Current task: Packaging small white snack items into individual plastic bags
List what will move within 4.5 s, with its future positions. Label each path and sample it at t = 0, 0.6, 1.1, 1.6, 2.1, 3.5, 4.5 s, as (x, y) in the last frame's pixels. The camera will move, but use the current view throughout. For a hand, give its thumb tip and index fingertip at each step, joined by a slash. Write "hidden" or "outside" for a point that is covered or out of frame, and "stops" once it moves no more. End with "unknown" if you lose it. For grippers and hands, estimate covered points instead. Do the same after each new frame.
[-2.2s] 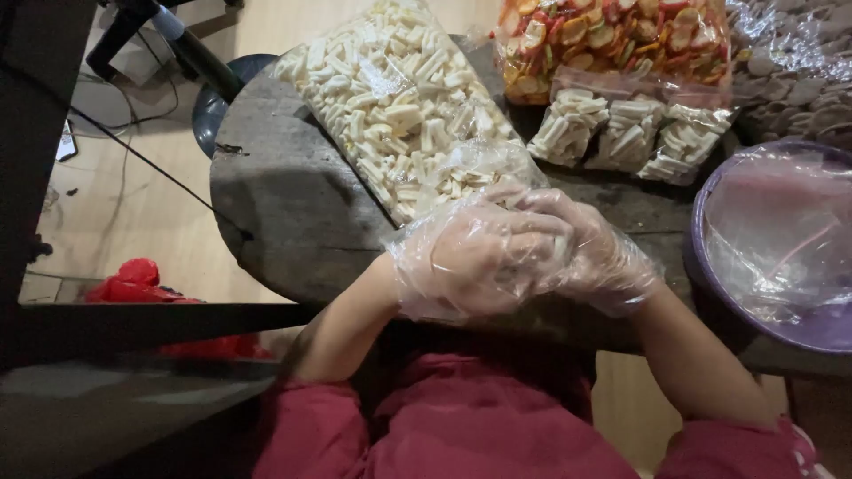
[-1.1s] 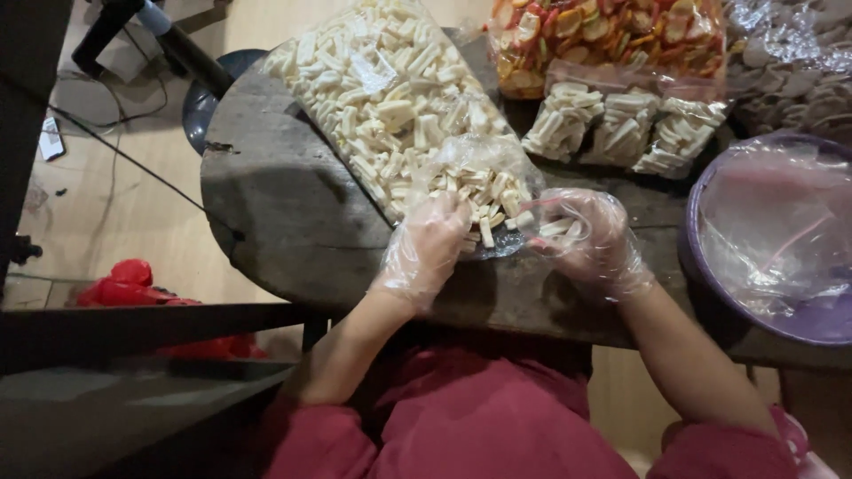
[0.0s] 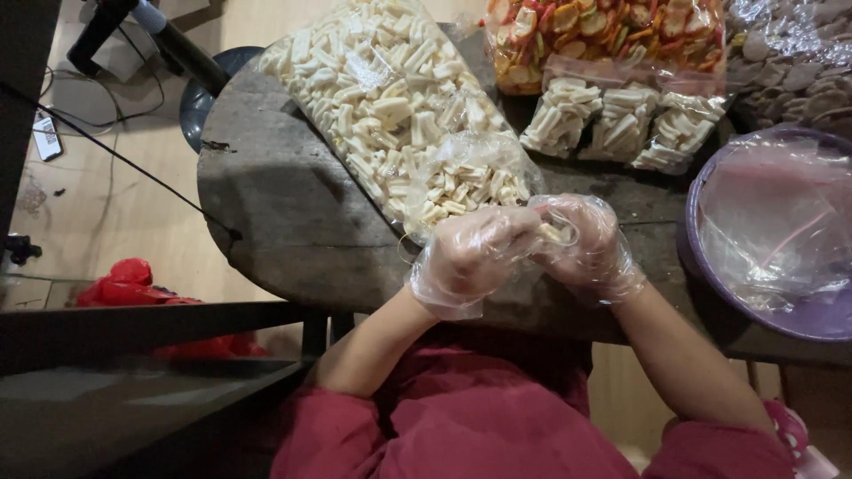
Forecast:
left hand: (529, 238)/(541, 212) (551, 248)/(560, 233) (469, 215)/(477, 210) (477, 216)/(475, 216) (522, 222)/(520, 216) (539, 253)/(542, 238) (494, 215)/(505, 207)
right hand: (516, 241)/(541, 218) (513, 241)/(530, 201) (533, 224)/(552, 193) (524, 226)/(541, 192) (513, 243)/(537, 194) (506, 241)/(530, 196) (516, 235)/(538, 191)

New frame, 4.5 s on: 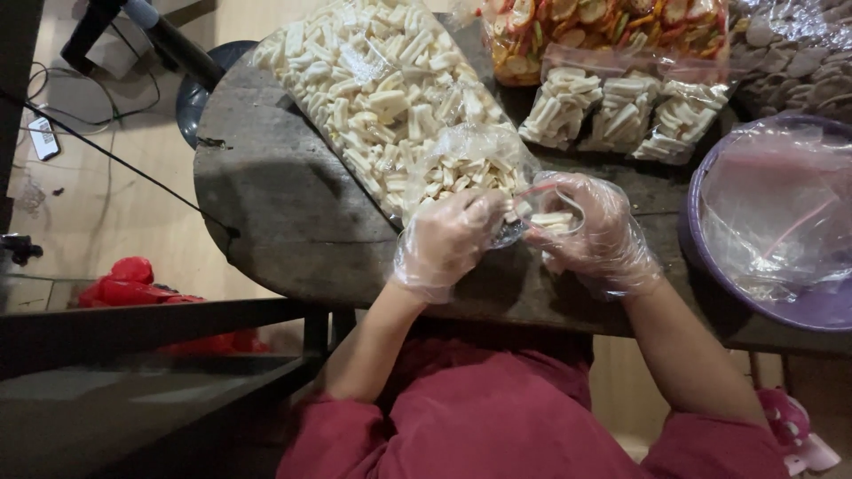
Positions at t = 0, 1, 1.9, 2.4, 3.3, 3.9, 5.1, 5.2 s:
small clear zip bag with red seal: (551, 217) (550, 224) (543, 232) (549, 225) (554, 221) (554, 219) (552, 224) (550, 226)
left hand: (492, 210)/(503, 202) (529, 223)/(551, 207) (536, 242)/(528, 230) (539, 245)/(533, 232) (467, 221)/(475, 212) (471, 216)/(474, 215) (544, 259)/(536, 238) (545, 252)/(533, 235)
right hand: (515, 230)/(537, 185) (527, 223)/(529, 192) (502, 234)/(524, 179) (518, 238)/(518, 191) (518, 237)/(549, 182) (519, 237)/(537, 190) (521, 253)/(537, 197) (520, 258)/(530, 201)

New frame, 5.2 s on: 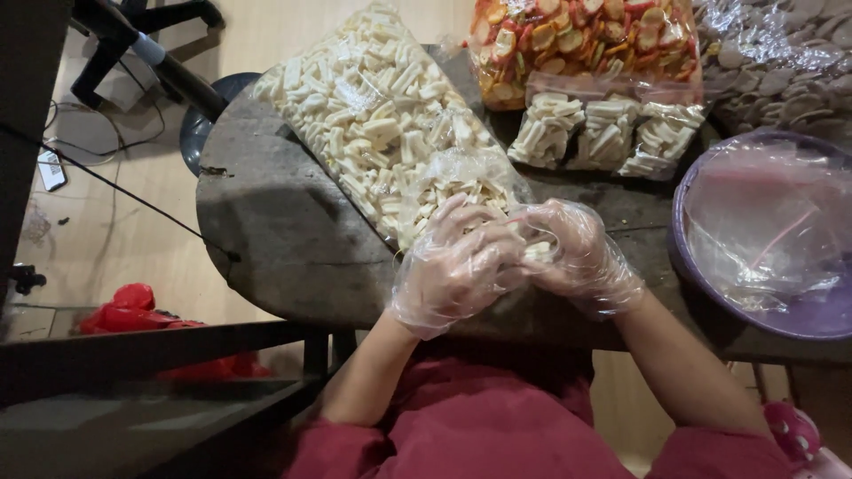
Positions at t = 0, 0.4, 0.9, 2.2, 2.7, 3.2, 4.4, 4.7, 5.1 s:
left hand: (532, 267)/(521, 251) (527, 259)/(516, 242) (532, 268)/(528, 260) (466, 247)/(466, 242) (514, 240)/(511, 234) (548, 255)/(549, 248) (479, 236)/(484, 232) (490, 233)/(489, 229) (524, 231)/(530, 216)
right hand: (509, 273)/(518, 218) (510, 252)/(529, 212) (509, 255)/(519, 225) (515, 236)/(527, 210) (509, 248)/(518, 217) (524, 280)/(517, 217) (509, 236)/(523, 206) stops

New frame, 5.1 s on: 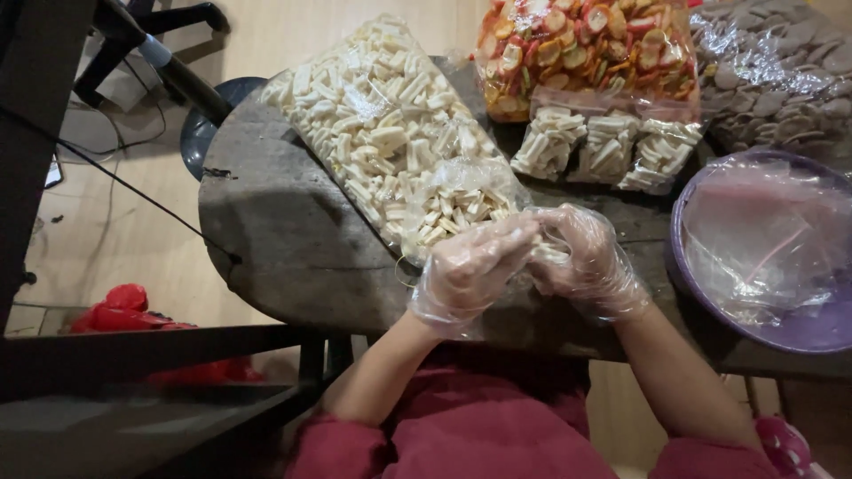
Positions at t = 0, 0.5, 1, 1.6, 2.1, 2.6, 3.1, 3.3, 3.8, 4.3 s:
bunch of white snack sticks: hidden hidden hidden hidden hidden hidden hidden (489, 226) (540, 241) (540, 246)
left hand: (532, 240)/(539, 226) (548, 279)/(540, 259) (547, 260)/(512, 216) (572, 328)/(528, 222) (479, 252)/(481, 245) (488, 247)/(485, 241) (487, 245)/(485, 234) (491, 234)/(493, 213) (505, 258)/(500, 248) (535, 253)/(532, 243)
right hand: (512, 245)/(526, 217) (518, 272)/(524, 224) (517, 263)/(534, 209) (515, 255)/(522, 199) (523, 250)/(542, 206) (509, 250)/(535, 220) (506, 249)/(533, 219) (507, 250)/(533, 224) (507, 260)/(523, 220) (501, 261)/(521, 223)

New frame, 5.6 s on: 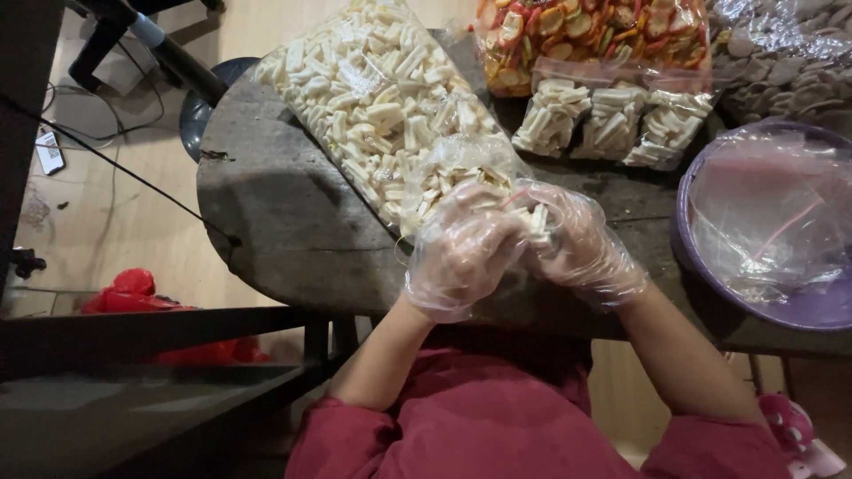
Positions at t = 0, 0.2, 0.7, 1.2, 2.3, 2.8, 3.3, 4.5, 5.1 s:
left hand: (524, 232)/(523, 233) (533, 240)/(533, 244) (460, 219)/(469, 215) (466, 235)/(469, 236) (515, 224)/(515, 211) (522, 238)/(518, 239) (545, 242)/(549, 226) (548, 259)/(540, 247) (475, 199)/(485, 191)
right hand: (501, 244)/(519, 187) (510, 245)/(518, 194) (506, 229)/(532, 191) (499, 227)/(525, 194) (499, 237)/(527, 200) (503, 251)/(527, 199) (509, 251)/(530, 194) (510, 246)/(531, 201) (523, 223)/(546, 186)

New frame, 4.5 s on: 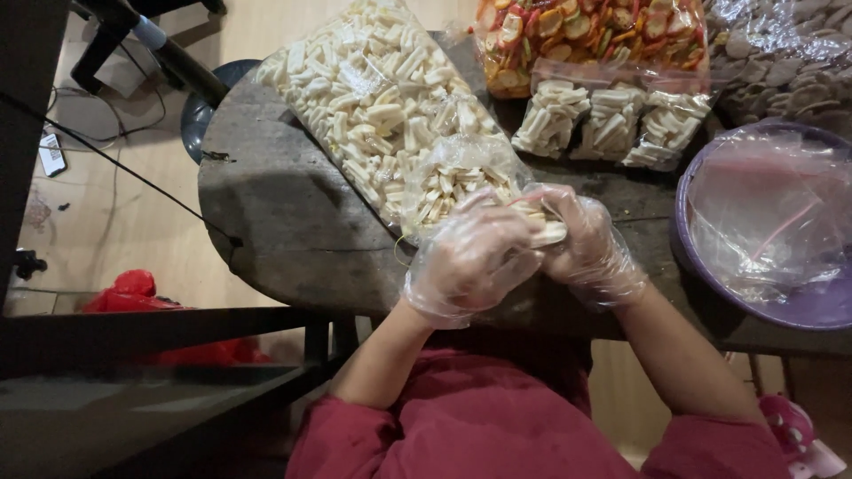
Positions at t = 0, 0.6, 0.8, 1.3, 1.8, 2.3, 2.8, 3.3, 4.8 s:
left hand: (548, 257)/(539, 245) (475, 198)/(485, 190) (482, 187)/(484, 185) (484, 196)/(487, 195) (485, 203)/(486, 193) (481, 243)/(472, 236) (488, 235)/(485, 224) (536, 229)/(538, 214) (544, 239)/(552, 221)
right hand: (510, 245)/(530, 200) (523, 222)/(545, 185) (521, 221)/(540, 186) (513, 225)/(535, 192) (515, 228)/(535, 193) (512, 229)/(531, 195) (514, 234)/(533, 197) (511, 236)/(527, 197) (502, 246)/(527, 189)

